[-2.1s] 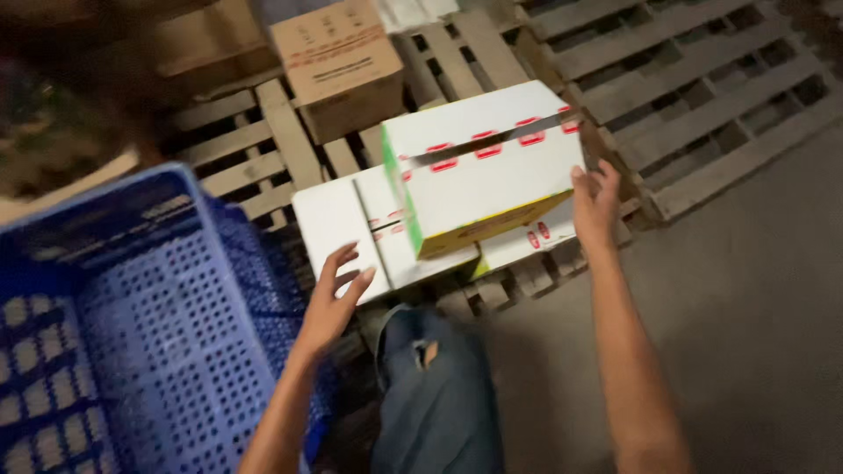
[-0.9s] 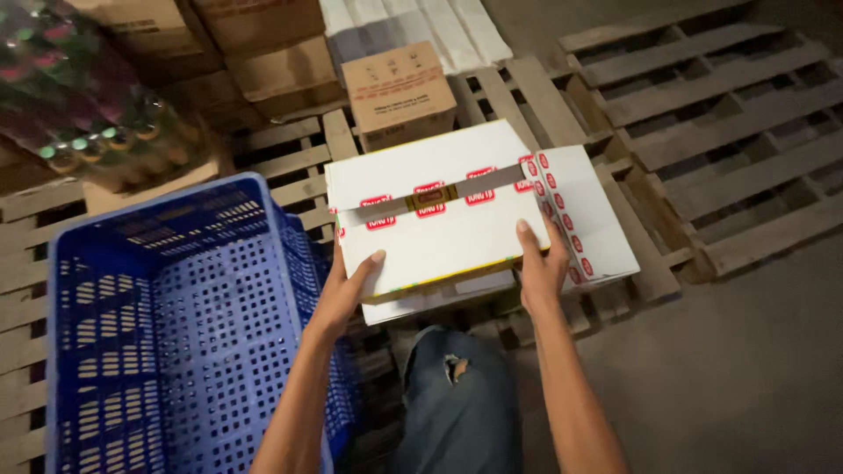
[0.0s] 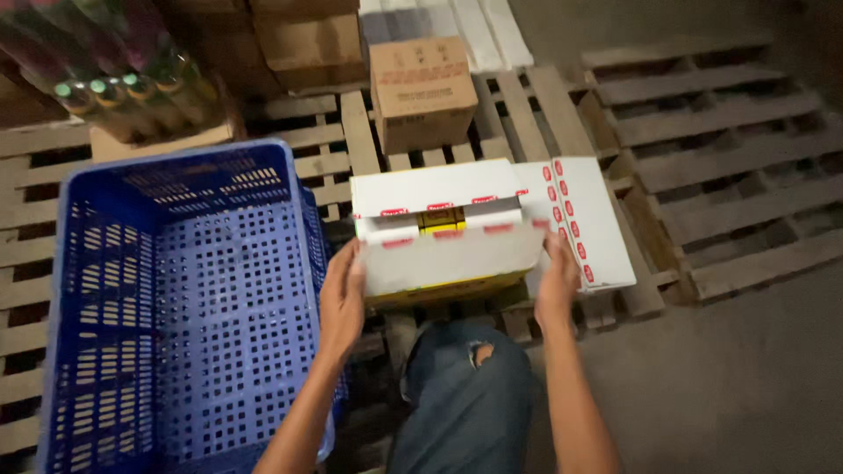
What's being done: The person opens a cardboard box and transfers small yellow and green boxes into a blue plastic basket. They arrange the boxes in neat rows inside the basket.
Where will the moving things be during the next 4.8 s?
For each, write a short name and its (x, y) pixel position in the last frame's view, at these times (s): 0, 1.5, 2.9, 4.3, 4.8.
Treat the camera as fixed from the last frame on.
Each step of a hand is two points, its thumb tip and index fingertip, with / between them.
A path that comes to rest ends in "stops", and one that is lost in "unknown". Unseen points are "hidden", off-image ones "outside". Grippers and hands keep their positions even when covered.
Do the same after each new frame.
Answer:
white cardboard tea carton: (448, 234) (438, 221) (455, 234) (439, 233) (438, 237)
left hand: (359, 265)/(362, 239) (394, 292)/(425, 257) (396, 285)/(426, 268) (361, 271)/(345, 241) (363, 275)/(348, 243)
right hand: (555, 241)/(545, 232) (414, 195)/(421, 158) (527, 238)/(537, 209) (521, 234)/(519, 226) (523, 241)/(520, 228)

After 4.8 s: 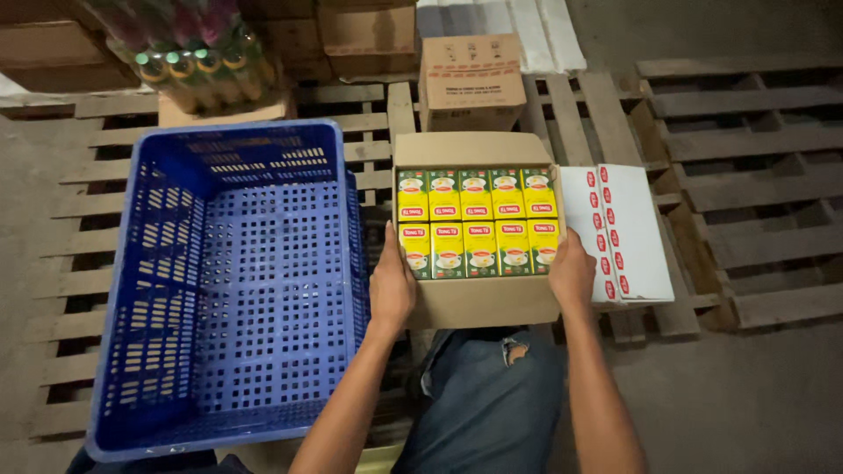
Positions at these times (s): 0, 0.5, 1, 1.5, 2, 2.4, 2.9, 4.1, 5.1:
yellow and green tea box: (544, 246) (544, 246) (544, 246) (544, 246) (542, 250) (523, 230) (393, 257) (329, 203) (324, 189)
left hand: (402, 256)/(390, 224) (432, 281)/(406, 241) (437, 288)/(420, 248) (434, 289)/(417, 251) (434, 288)/(418, 251) (435, 289)/(418, 252) (371, 283)/(355, 256) (318, 203)/(311, 198) (333, 201)/(299, 185)
right hand: (562, 242)/(561, 229) (551, 242)/(548, 226) (523, 233)/(541, 221) (526, 228)/(541, 217) (529, 223)/(539, 204) (528, 202)/(540, 190) (427, 254)/(428, 228) (316, 302)/(312, 288) (314, 303)/(311, 291)

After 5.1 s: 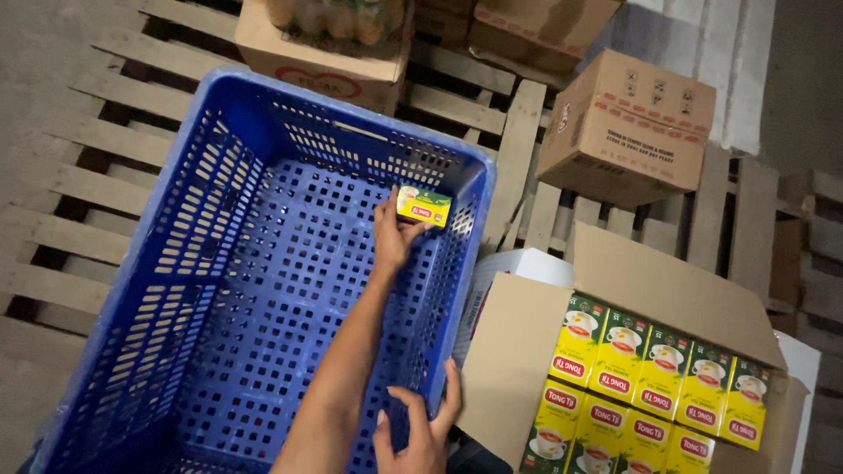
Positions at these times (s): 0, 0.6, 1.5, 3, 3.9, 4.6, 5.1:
yellow and green tea box: (688, 454) (688, 454) (693, 461) (434, 414) (399, 260) (425, 238) (430, 241)
left hand: (428, 225)/(393, 187) (419, 258)/(371, 208) (332, 465)/(336, 415) (309, 468)/(319, 412) (389, 251)/(368, 239) (407, 225)/(400, 209) (431, 269)/(424, 208)
right hand: (385, 417)/(386, 396) (393, 417)/(400, 394) outside/(746, 463) (448, 462)/(481, 408) (441, 352)/(483, 306) stops

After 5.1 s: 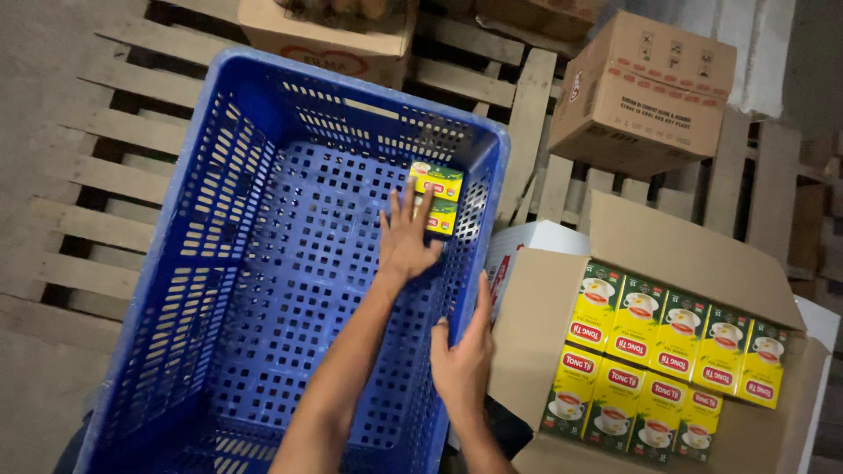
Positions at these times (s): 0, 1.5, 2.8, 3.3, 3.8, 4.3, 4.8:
yellow and green tea box: (659, 417) (659, 417) (684, 443) (598, 451) (370, 448) (365, 319) (427, 258)
left hand: (439, 245)/(430, 184) (403, 232)/(443, 190) (321, 453)/(333, 403) outside/(360, 440) (345, 455)/(341, 395) (358, 322)/(340, 306) (418, 251)/(405, 246)
right hand: (447, 324)/(485, 276) (458, 333)/(473, 301) (684, 431)/(749, 406) (648, 459)/(672, 439) (393, 466)/(410, 405) (457, 358)/(462, 335) (450, 325)/(476, 294)

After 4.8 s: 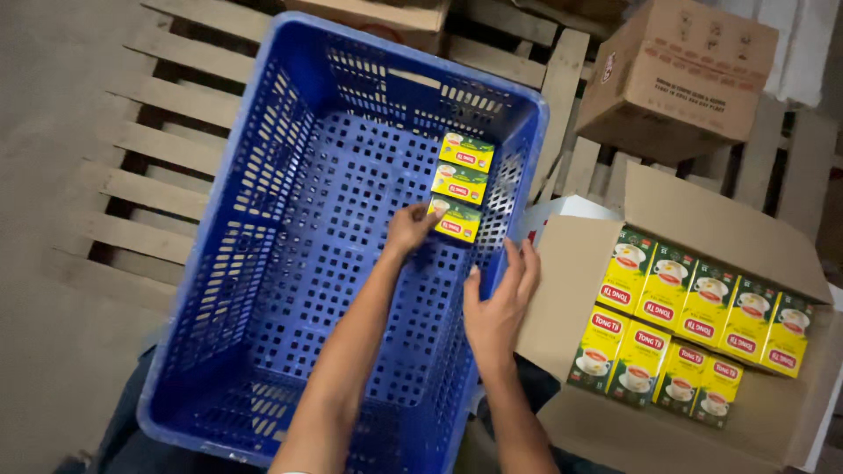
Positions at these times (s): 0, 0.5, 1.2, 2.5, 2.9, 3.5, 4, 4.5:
left hand: (445, 213)/(432, 208) (451, 214)/(422, 183) (452, 236)/(473, 169) (452, 236)/(474, 173) (452, 237)/(474, 169) (426, 239)/(422, 166) (372, 286)/(401, 270) (397, 363)/(410, 335)
right hand: (481, 269)/(509, 238) (478, 267)/(497, 239) (474, 267)/(490, 240) (477, 264)/(487, 240) (477, 265)/(488, 240) (484, 266)/(503, 241) (520, 369)/(512, 349) (626, 358)/(669, 339)

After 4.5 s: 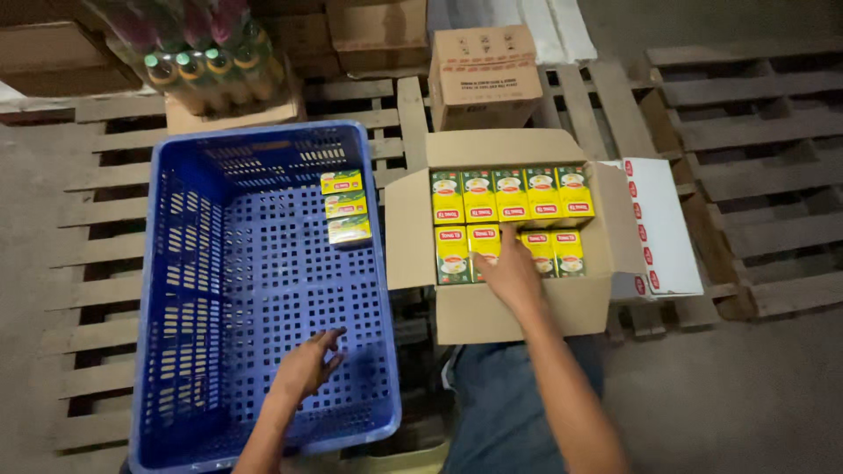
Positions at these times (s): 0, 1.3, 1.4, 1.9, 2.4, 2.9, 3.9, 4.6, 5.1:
yellow and green tea box: (485, 250) (439, 296) (419, 313) (353, 379) (329, 341) (349, 270) (355, 259) stops
left hand: (341, 354)/(344, 330) (335, 385)/(335, 359) (332, 389)/(330, 362) (322, 396)/(320, 360) (312, 342)/(300, 334) (338, 266)/(330, 269) (338, 253)/(328, 243) (339, 274)/(349, 239) (346, 268)/(349, 239)
right hand: (476, 257)/(498, 232) (462, 293)/(488, 258) (442, 320)/(461, 279) (371, 387)/(378, 348) (371, 314)/(372, 299) (355, 291)/(362, 257) (362, 286)/(367, 255) stops

